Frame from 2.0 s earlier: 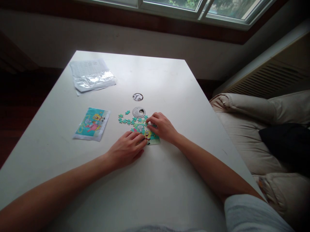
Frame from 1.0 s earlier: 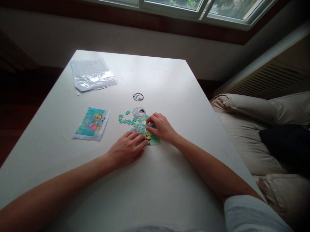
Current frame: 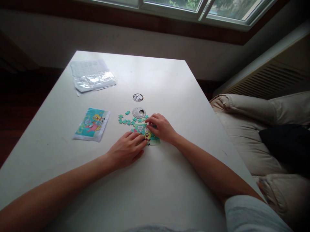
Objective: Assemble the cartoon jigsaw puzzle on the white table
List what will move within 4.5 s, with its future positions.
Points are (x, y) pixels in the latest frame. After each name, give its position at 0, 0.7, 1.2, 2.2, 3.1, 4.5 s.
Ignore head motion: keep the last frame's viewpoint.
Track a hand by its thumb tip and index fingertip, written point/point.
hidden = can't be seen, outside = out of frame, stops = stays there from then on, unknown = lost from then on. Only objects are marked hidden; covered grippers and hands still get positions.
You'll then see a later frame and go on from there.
small turquoise jigsaw piece: (146, 124) (151, 126) (154, 127) stops
right hand: (148, 126)/(146, 124) (150, 124)/(146, 125) (153, 120)/(149, 121) (155, 118)/(150, 119) (160, 113)/(156, 113) (164, 112)/(159, 110)

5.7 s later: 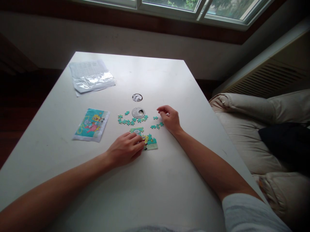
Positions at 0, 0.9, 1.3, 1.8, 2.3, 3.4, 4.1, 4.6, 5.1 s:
partly assembled cartoon jigsaw puzzle: (141, 140) (141, 140) (141, 140) (141, 142) (139, 144) (140, 146) (140, 149) stops
small turquoise jigsaw piece: (132, 124) (132, 124) (132, 124) (132, 124) (132, 124) (134, 128) (131, 130) (136, 128) (141, 130)
left hand: (142, 148)/(145, 146) (142, 148)/(145, 146) (142, 148)/(145, 146) (139, 138)/(140, 138) (132, 128)/(134, 125) (133, 130)/(135, 128) (131, 131)/(131, 130) (134, 127)/(133, 128) (139, 137)/(136, 134)
right hand: (162, 112)/(157, 110) (162, 112)/(157, 111) (161, 112)/(157, 111) (161, 113)/(156, 111) (161, 113)/(156, 111) (160, 113)/(156, 112) (160, 113)/(155, 112) (147, 124)/(143, 122) (145, 128)/(142, 128)

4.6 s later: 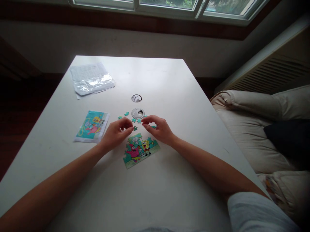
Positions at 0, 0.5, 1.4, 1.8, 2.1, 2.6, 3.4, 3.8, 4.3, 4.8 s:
partly assembled cartoon jigsaw puzzle: (139, 150) (139, 150) (135, 146) (135, 145) (134, 143) (135, 142) (136, 142) (136, 146) (134, 145) (134, 145)
left hand: (133, 128)/(132, 129) (138, 138)/(135, 135) (136, 139)/(135, 132) (135, 138)/(135, 132) (134, 138)/(136, 137) (135, 139)/(137, 135) (136, 141)/(141, 139) (137, 143)/(135, 144) (127, 128)/(131, 122) (127, 127)/(129, 124)
right hand: (146, 125)/(142, 123) (144, 129)/(141, 129) (142, 135)/(141, 136) (142, 133)/(142, 134) (143, 133)/(142, 135) (142, 134)/(142, 136) (151, 119)/(149, 121) stops

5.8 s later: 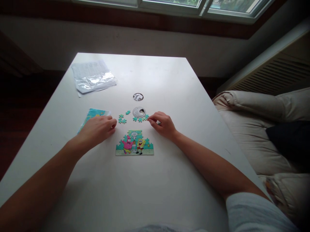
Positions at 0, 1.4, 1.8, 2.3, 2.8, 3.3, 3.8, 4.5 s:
small turquoise jigsaw piece: hidden (134, 129) (138, 131) (139, 132) (141, 131) (144, 131) (143, 134) (142, 134)
left hand: (114, 128)/(112, 130) (132, 130)/(134, 130) (136, 133)/(137, 130) (135, 131)/(135, 129) (133, 130)/(132, 130) (143, 161)/(143, 161) (143, 158)/(143, 158) (145, 159)/(144, 159)
right hand: (150, 120)/(149, 122) (144, 128)/(142, 129) (141, 133)/(142, 134) (141, 133)/(143, 134) (143, 132)/(137, 131) (145, 129)/(144, 129) (143, 133)/(143, 134) (143, 133)/(143, 135)

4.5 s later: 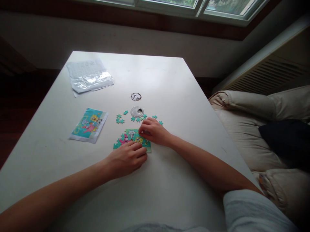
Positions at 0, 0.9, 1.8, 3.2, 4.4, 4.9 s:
small turquoise jigsaw piece: (142, 119) (142, 119) (142, 119) (143, 124) (141, 128) (142, 129)
left hand: (144, 160)/(142, 159) (141, 161)/(140, 161) (141, 152)/(144, 150) (140, 150)/(143, 148) stops
right hand: (141, 133)/(141, 135) (142, 138)/(141, 141) (148, 120)/(145, 118) (146, 124)/(145, 126) (143, 127)/(140, 127) (144, 126)/(141, 127)

